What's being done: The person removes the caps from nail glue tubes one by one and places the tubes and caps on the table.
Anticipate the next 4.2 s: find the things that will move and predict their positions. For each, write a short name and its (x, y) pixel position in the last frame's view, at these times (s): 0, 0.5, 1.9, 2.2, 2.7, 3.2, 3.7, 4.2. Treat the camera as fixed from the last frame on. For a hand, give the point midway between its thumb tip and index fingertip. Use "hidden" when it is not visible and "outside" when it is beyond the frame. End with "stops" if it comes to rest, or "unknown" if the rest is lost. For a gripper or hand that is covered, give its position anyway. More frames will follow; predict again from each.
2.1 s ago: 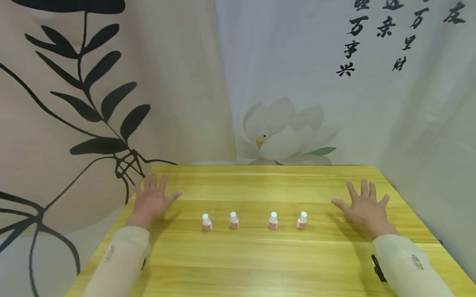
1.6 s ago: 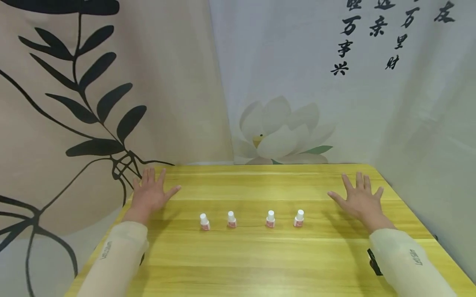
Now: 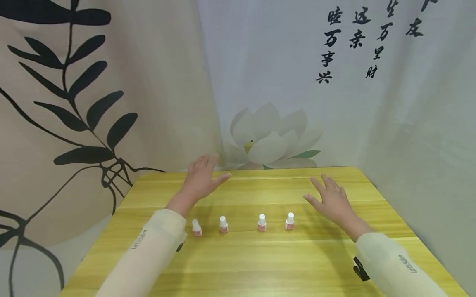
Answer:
left hand: (220, 165) (255, 171) (285, 217) (283, 223) (283, 225) (285, 225) stops
right hand: (304, 187) (300, 191) (293, 203) (291, 206) (288, 210) (286, 212) stops

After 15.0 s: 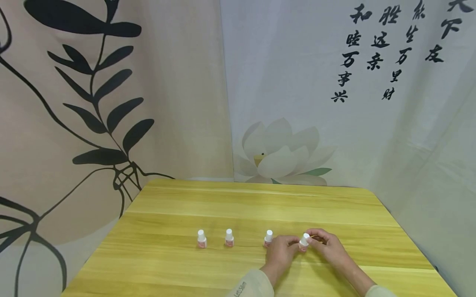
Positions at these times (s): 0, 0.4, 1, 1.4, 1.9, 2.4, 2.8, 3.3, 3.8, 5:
white nail glue cap with brush: (306, 237) (306, 236) (306, 236) (306, 236) (306, 236) (307, 234) (310, 232) (314, 231) (316, 232) (322, 235)
right hand: (301, 235) (301, 236) (301, 236) (301, 236) (300, 237) (301, 233) (303, 230) (308, 229) (311, 228) (318, 232)

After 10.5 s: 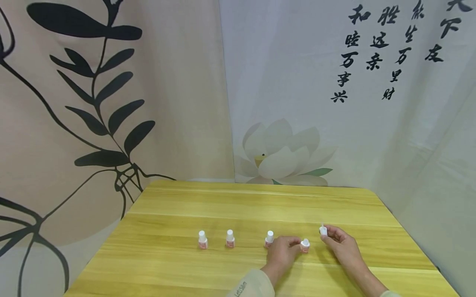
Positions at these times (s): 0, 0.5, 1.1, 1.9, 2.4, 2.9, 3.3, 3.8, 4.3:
white nail glue cap with brush: (324, 231) (323, 231) (323, 232) (326, 236) (326, 239) (326, 244) (324, 247) stops
right hand: (317, 230) (317, 231) (317, 230) (319, 236) (319, 240) (319, 245) (317, 249) stops

